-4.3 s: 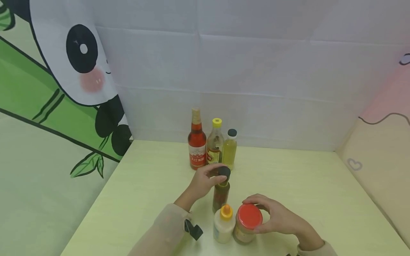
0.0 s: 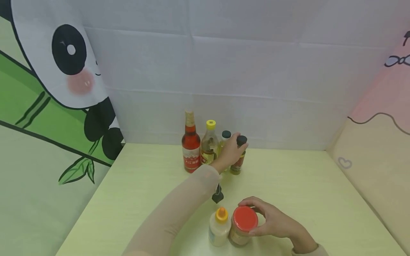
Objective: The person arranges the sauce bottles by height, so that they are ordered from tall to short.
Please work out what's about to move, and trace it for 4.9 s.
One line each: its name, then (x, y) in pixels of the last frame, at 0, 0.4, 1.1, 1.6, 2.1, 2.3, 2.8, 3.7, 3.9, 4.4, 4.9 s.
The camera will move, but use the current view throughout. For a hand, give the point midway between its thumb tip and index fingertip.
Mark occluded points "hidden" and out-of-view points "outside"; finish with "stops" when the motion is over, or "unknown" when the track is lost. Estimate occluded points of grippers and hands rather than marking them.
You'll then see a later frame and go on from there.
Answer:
left hand: (238, 138) (238, 140) (231, 146) (227, 153) (223, 158) (223, 163) (220, 176) (218, 194) (219, 200) (219, 210) (220, 217)

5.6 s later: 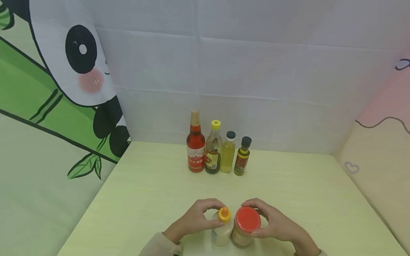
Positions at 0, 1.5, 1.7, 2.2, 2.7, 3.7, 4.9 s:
white squeeze bottle with orange cap: (222, 227) (218, 215) (219, 211) (222, 203) (224, 197) (232, 188) (244, 180)
left hand: (220, 215) (217, 200) (218, 197) (220, 188) (223, 182) (232, 173) (244, 165)

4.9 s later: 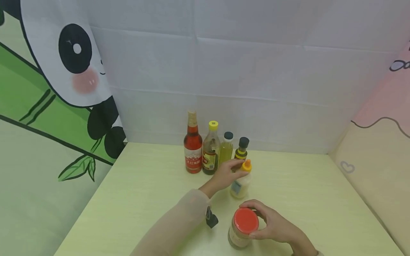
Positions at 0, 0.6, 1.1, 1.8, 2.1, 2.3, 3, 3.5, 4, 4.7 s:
white squeeze bottle with orange cap: (242, 181) (246, 178) (250, 173) (252, 171) (253, 169) (254, 168) (255, 166) stops
left hand: (242, 166) (247, 164) (250, 159) (254, 158) (254, 157) stops

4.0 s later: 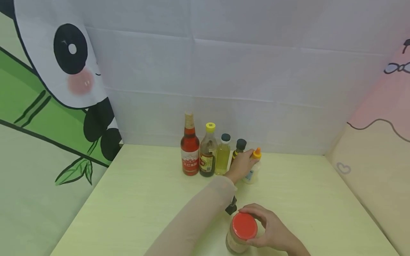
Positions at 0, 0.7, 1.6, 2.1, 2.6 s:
jar with red lid: (242, 233) (246, 226) (256, 210) (261, 200) (264, 191)
right hand: (236, 223) (240, 217) (251, 200) (256, 189) (261, 178)

